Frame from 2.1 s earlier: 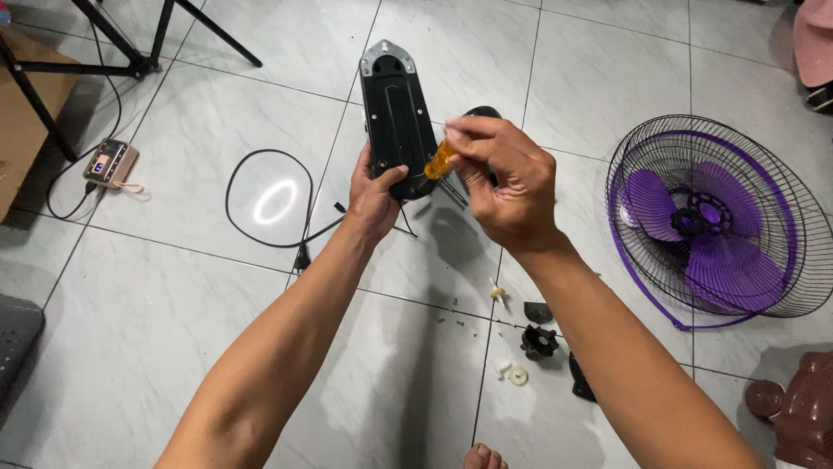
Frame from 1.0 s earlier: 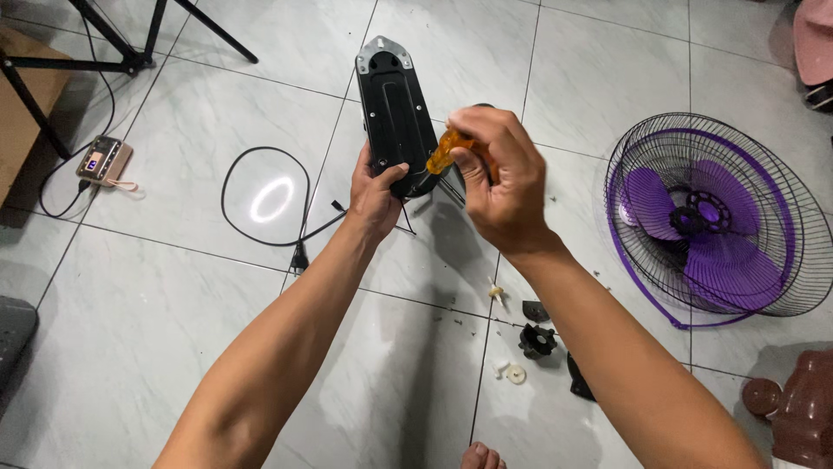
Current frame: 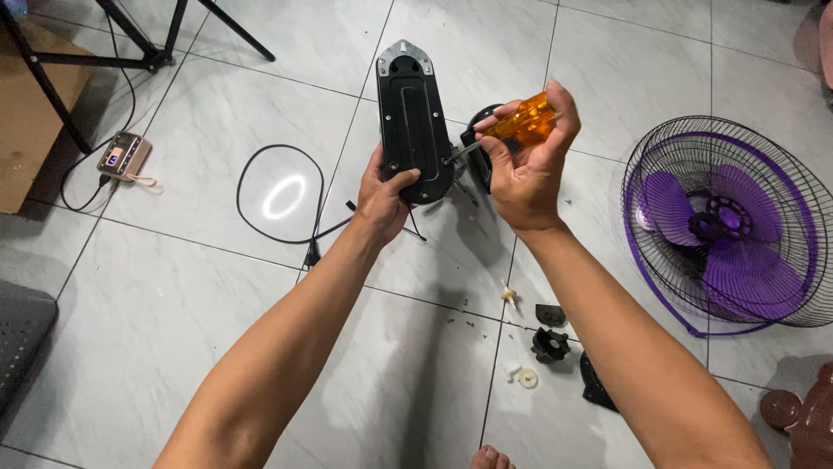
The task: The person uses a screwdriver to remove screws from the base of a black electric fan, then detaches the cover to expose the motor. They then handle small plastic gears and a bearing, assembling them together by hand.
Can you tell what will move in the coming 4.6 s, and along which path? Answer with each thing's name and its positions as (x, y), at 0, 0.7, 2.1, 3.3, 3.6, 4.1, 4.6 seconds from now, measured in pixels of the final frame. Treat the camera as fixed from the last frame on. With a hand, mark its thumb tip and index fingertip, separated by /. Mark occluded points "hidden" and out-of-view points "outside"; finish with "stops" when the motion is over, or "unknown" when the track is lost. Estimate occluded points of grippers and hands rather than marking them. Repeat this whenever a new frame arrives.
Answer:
orange-handled screwdriver: (510, 126) (508, 127) (506, 159) (515, 114) (495, 122) (496, 121) (470, 126)
black fan base with motor housing: (414, 122) (413, 123) (418, 143) (432, 206) (434, 214) stops
left hand: (418, 177)/(399, 130) (417, 174)/(399, 132) (401, 160)/(411, 153) (419, 187)/(407, 162) (414, 184)/(413, 167) (409, 180)/(409, 165) (417, 179)/(416, 162)
right hand: (480, 136)/(545, 91) (479, 137)/(540, 95) (495, 152)/(536, 138) (498, 112)/(583, 77) (471, 125)/(547, 86) (473, 125)/(551, 89) (445, 142)/(508, 95)

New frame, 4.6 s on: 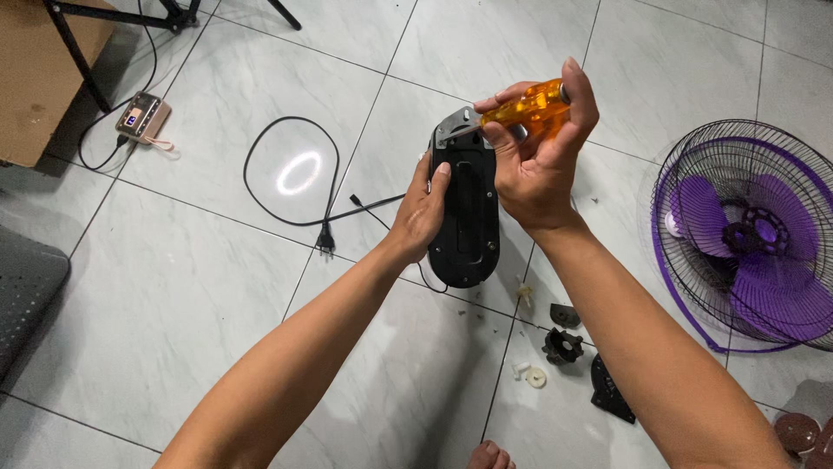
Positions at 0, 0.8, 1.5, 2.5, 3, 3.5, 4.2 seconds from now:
orange-handled screwdriver: (512, 111) (509, 117) (495, 137) (515, 136) stops
left hand: (444, 164)/(443, 146) (444, 163)/(444, 143) (460, 170)/(444, 140) stops
right hand: (481, 126)/(558, 78) (480, 130)/(551, 89) (497, 146)/(509, 118) (527, 140)/(534, 121) (531, 143)/(537, 121) (528, 142)/(524, 128) (528, 134)/(533, 115)

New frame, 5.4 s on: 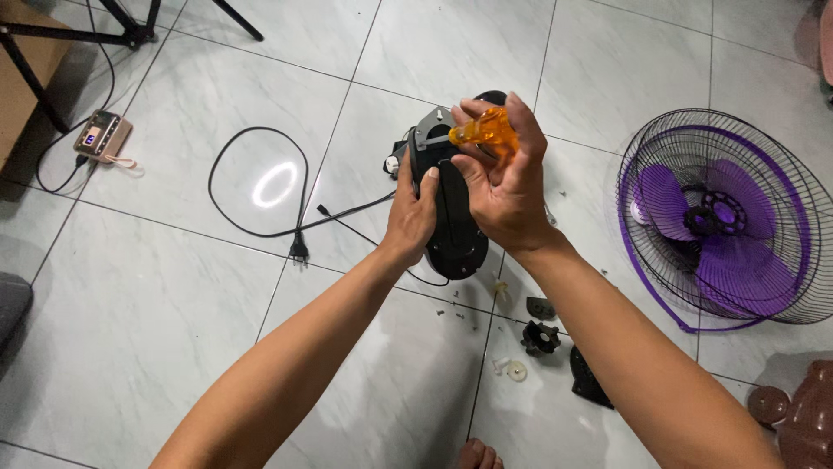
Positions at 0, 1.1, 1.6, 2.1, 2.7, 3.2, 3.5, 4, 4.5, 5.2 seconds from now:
orange-handled screwdriver: (474, 132) (538, 113) (533, 118) (527, 124) (522, 115) (523, 116) (518, 116) (523, 118) stops
right hand: (454, 159)/(505, 102) (521, 122)/(595, 81) (515, 129)/(578, 91) (505, 134)/(563, 93) (546, 110)/(549, 92) (546, 112)/(547, 101) (541, 112)/(540, 96) (541, 101)/(545, 86) (544, 105)/(549, 89) (528, 127)/(556, 71)

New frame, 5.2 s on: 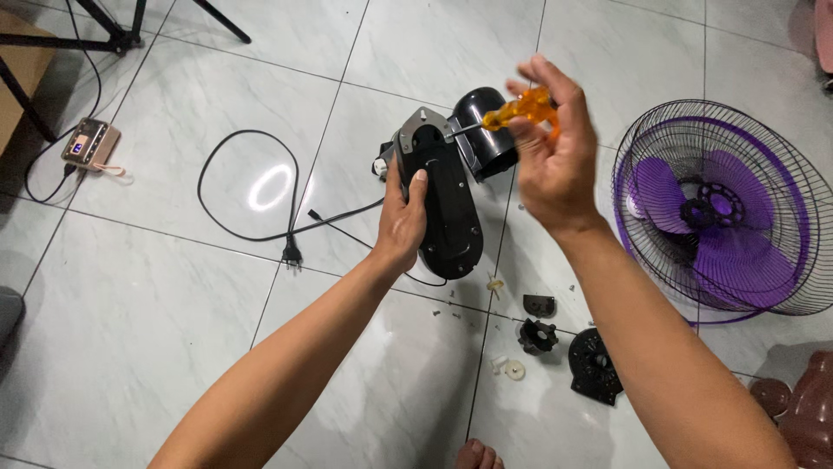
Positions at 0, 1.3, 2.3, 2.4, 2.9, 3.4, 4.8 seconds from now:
orange-handled screwdriver: (510, 113) (511, 114) (522, 104) (522, 104) (513, 106) (511, 99) (506, 93)
right hand: (513, 122)/(539, 64) (506, 111)/(541, 74) (517, 107)/(560, 73) (517, 107)/(558, 75) (505, 113)/(556, 61) (530, 91)/(541, 60) (534, 80)/(547, 55)

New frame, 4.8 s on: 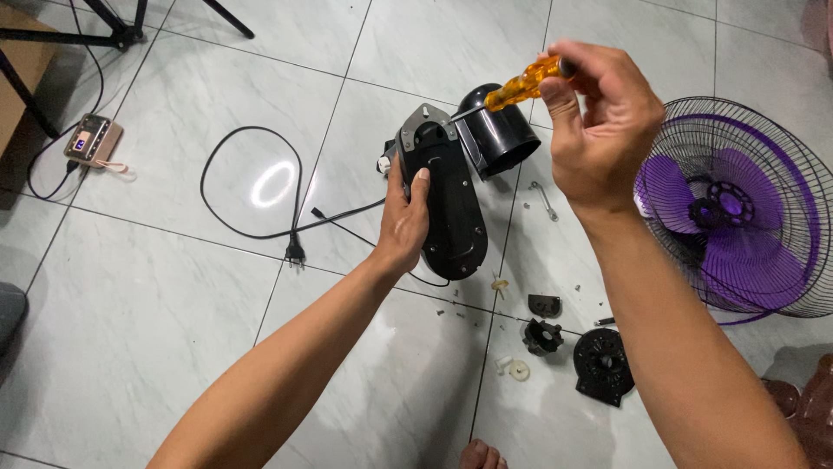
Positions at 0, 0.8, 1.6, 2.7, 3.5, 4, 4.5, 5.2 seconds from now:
orange-handled screwdriver: (513, 90) (524, 92) (491, 106) (472, 108) stops
right hand: (541, 77)/(555, 52) (525, 96)/(545, 66) (490, 112)/(513, 82) (482, 120)/(494, 70) (477, 105)/(484, 73) (474, 103)/(484, 77) (472, 103)/(483, 78) (454, 122)/(508, 63)

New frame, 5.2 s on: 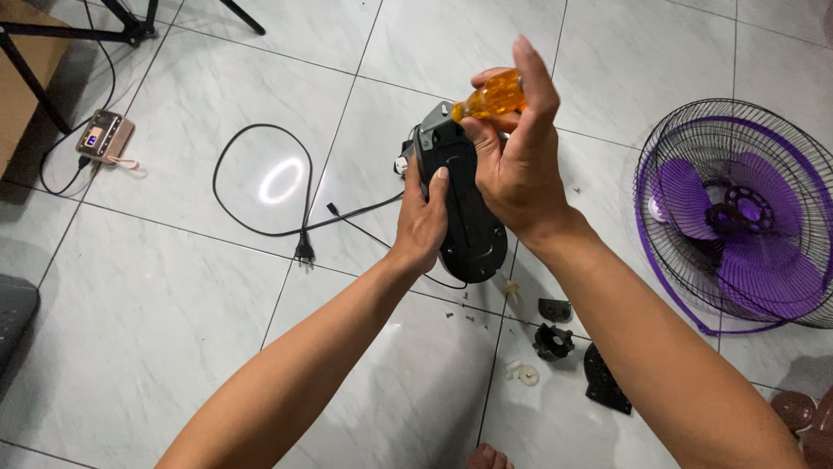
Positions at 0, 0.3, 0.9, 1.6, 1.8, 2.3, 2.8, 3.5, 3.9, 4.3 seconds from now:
orange-handled screwdriver: (482, 103) (481, 108) (547, 88) (535, 93) (530, 97) (527, 91) (530, 80) (538, 81) (538, 94) (535, 95)
right hand: (463, 120)/(521, 60) (471, 116)/(512, 72) (540, 91)/(609, 49) (525, 98)/(579, 61) (515, 99)/(563, 59) (529, 79)/(550, 60) (522, 82)/(572, 37) (533, 83)/(580, 45) (532, 93)/(577, 60) (532, 97)/(574, 63)

